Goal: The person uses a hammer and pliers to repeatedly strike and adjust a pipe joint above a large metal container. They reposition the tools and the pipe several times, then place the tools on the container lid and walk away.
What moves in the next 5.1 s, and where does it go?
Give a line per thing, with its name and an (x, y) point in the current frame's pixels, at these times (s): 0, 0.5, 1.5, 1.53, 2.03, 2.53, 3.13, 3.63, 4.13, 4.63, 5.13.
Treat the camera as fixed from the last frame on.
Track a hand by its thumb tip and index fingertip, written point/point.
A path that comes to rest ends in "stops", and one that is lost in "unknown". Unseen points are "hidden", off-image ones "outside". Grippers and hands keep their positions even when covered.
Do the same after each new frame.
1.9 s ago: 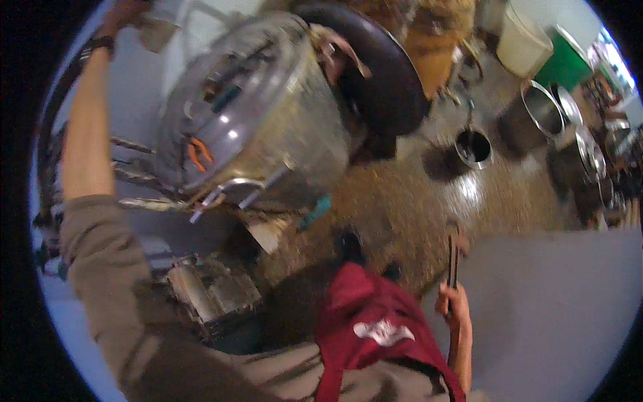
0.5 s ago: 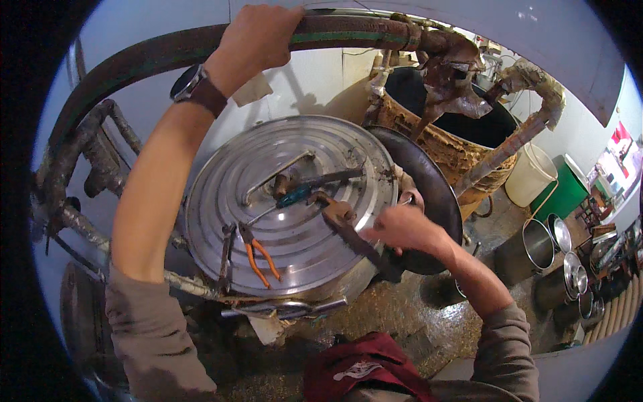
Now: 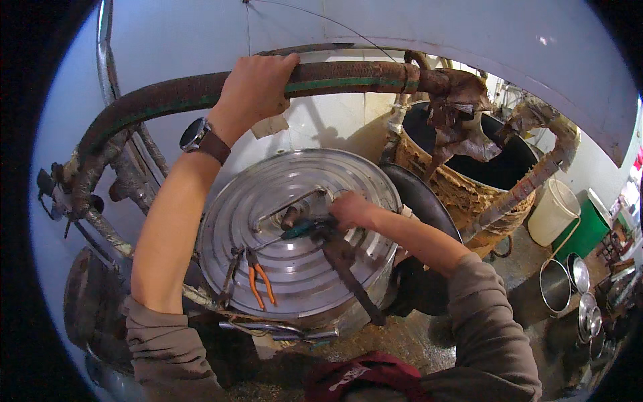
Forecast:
metal-handled hammer: (309, 218) (381, 184) (444, 122) (454, 126) (445, 112) (407, 115) (407, 148) (401, 121) (408, 77) (414, 84) (403, 190)
left hand: (278, 93)/(289, 63) (276, 96)/(287, 64) (277, 88)/(285, 69) (278, 88)/(285, 68) (310, 86)/(314, 67) (310, 79)/(312, 68) (308, 83)/(311, 70) (305, 83)/(310, 68) (305, 82)/(308, 69) (308, 80)/(313, 68) (306, 87)/(312, 66)
right hand: (341, 224)/(337, 213) (385, 229)/(389, 212) (413, 159)/(435, 131) (416, 165)/(440, 137) (417, 136)/(436, 114) (393, 141)/(403, 135) (385, 153)/(397, 149) (391, 146)/(400, 144) (405, 102)/(415, 101) (408, 108)/(419, 113) (407, 157)/(405, 166)

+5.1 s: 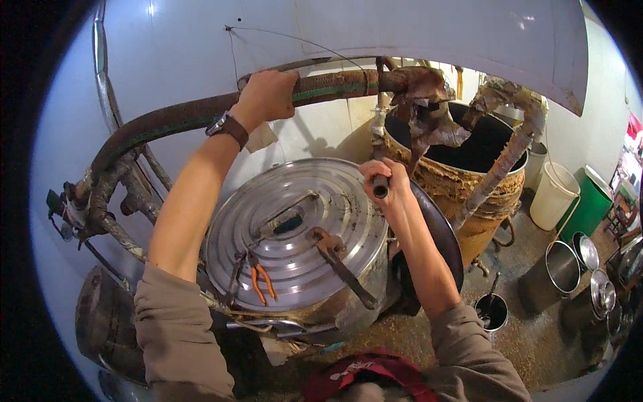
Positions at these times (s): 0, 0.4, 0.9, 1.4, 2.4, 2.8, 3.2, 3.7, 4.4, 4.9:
metal-handled hammer: (380, 181) (351, 147) (367, 170) (359, 162) (371, 64) (436, 109) (400, 120) (398, 125) (411, 129) (398, 119)
left hand: (285, 102)/(289, 83) (284, 103)/(285, 87) (281, 106)/(287, 83) (280, 101)/(284, 85) (283, 99)/(280, 89) (284, 102)/(279, 85) (280, 105)/(276, 88) (280, 106)/(282, 82) (280, 106)/(276, 89) (276, 105)/(278, 80)
right hand: (383, 152)/(381, 160) (359, 137)/(355, 141) (367, 156)/(362, 162) (363, 141)/(360, 149) (361, 84)/(378, 81) (425, 125)/(416, 132) (393, 127)/(391, 135) (376, 144)/(384, 141) (399, 131)/(397, 130) (392, 130)/(385, 143)

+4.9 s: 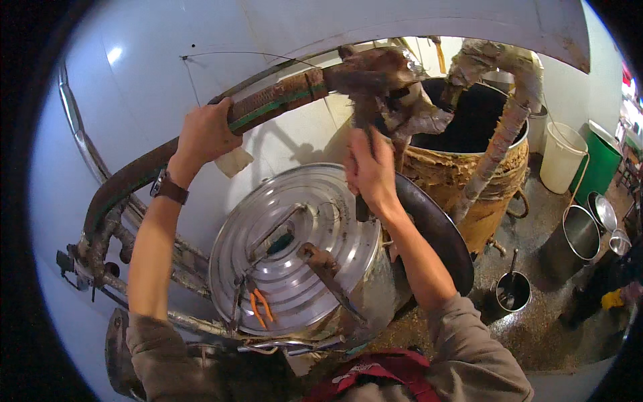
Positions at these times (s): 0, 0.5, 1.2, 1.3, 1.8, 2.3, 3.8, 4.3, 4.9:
rusty pipe wrench: (331, 281) (331, 281) (331, 281) (331, 281) (331, 281) (331, 281) (333, 283) (325, 280) (315, 273)
metal-handled hammer: (362, 116) (348, 126) (368, 123) (371, 123) (375, 138) (380, 232) (315, 248) stops
left hand: (232, 131)/(228, 105) (232, 132)/(226, 112) (233, 133)/(230, 105) (232, 137)/(229, 109) (232, 136)/(228, 109) (239, 125)/(226, 110) (256, 147)/(246, 108) (281, 257)/(298, 269) (293, 212)/(316, 218)
right hand: (355, 131)/(351, 147) (351, 130)/(342, 152) (358, 133)/(347, 156) (355, 131)/(344, 155) (369, 141)/(356, 162) (396, 219)/(398, 228) (321, 283)/(324, 258) (316, 281)/(315, 253) (336, 264)/(322, 261)

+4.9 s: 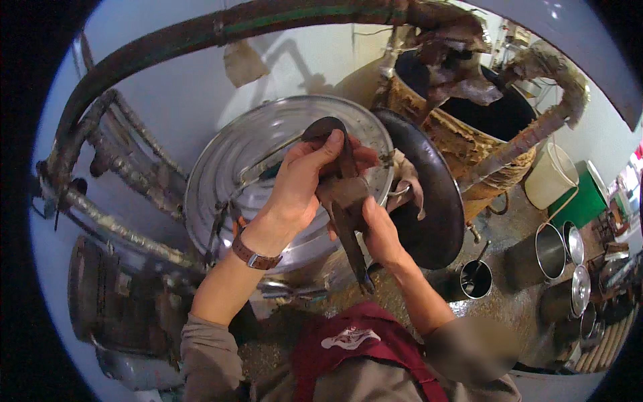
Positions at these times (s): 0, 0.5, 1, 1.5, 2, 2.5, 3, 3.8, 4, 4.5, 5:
rusty pipe wrench: (347, 206) (455, 80) (426, 50) (426, 49) (418, 49) (420, 44) stops
left hand: (333, 131)/(354, 145) (394, 23)/(381, 8) outside (417, 108)/(407, 98) (435, 101)/(429, 92) (431, 90)/(427, 91) (432, 97)/(427, 92) (430, 92)/(426, 90) stops
right hand: (359, 202)/(336, 196) (436, 69)/(446, 64) (413, 54)/(424, 59) (413, 47)/(423, 51) (418, 44)/(443, 57) (410, 44)/(438, 57) (412, 41)/(436, 55) (414, 40)/(441, 55) (411, 44)/(439, 56) (412, 38)/(436, 53) (405, 42)/(436, 53)

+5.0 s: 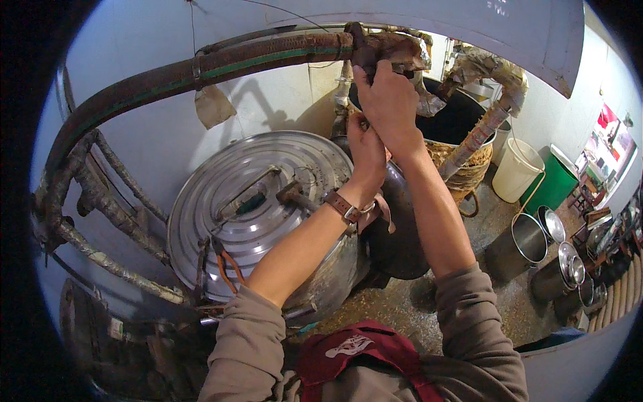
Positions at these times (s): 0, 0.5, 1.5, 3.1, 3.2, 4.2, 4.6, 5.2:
rusty pipe wrench: (366, 70) (364, 70) (367, 89) (363, 94) stops
metal-handled hammer: (303, 201) (303, 201) (303, 201) (439, 109) (438, 106) (419, 82) (414, 79) (399, 72)
left hand: (378, 114)/(374, 114) (378, 115)/(377, 114) (376, 111)/(376, 115) (364, 112)/(373, 123) (363, 112)/(372, 123) (360, 114)/(370, 124) (361, 115)/(376, 127) (352, 109)/(375, 131)
right hand: (353, 73)/(381, 78) (353, 73)/(381, 81) (379, 72)/(384, 82) (423, 150)/(418, 138) (421, 146)/(416, 133) (413, 113)/(404, 99) (402, 107)/(398, 91) (390, 103)/(385, 87)

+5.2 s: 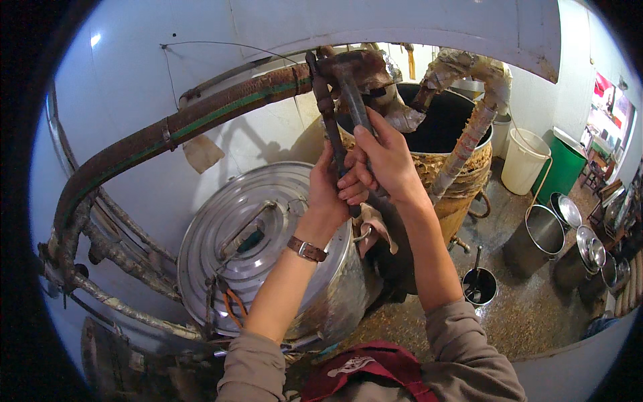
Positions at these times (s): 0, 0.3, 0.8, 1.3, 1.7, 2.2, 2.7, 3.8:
metal-handled hammer: (354, 98) (407, 97) (396, 97) (383, 98) (360, 105) (386, 100) (435, 105) (436, 102)
right hand: (357, 130)/(353, 112) (401, 128)/(394, 117) (400, 127)/(396, 106) (388, 132)/(388, 104) (380, 127)/(383, 103) (384, 132)/(389, 108) (408, 127)/(416, 102) (413, 125)/(424, 100)

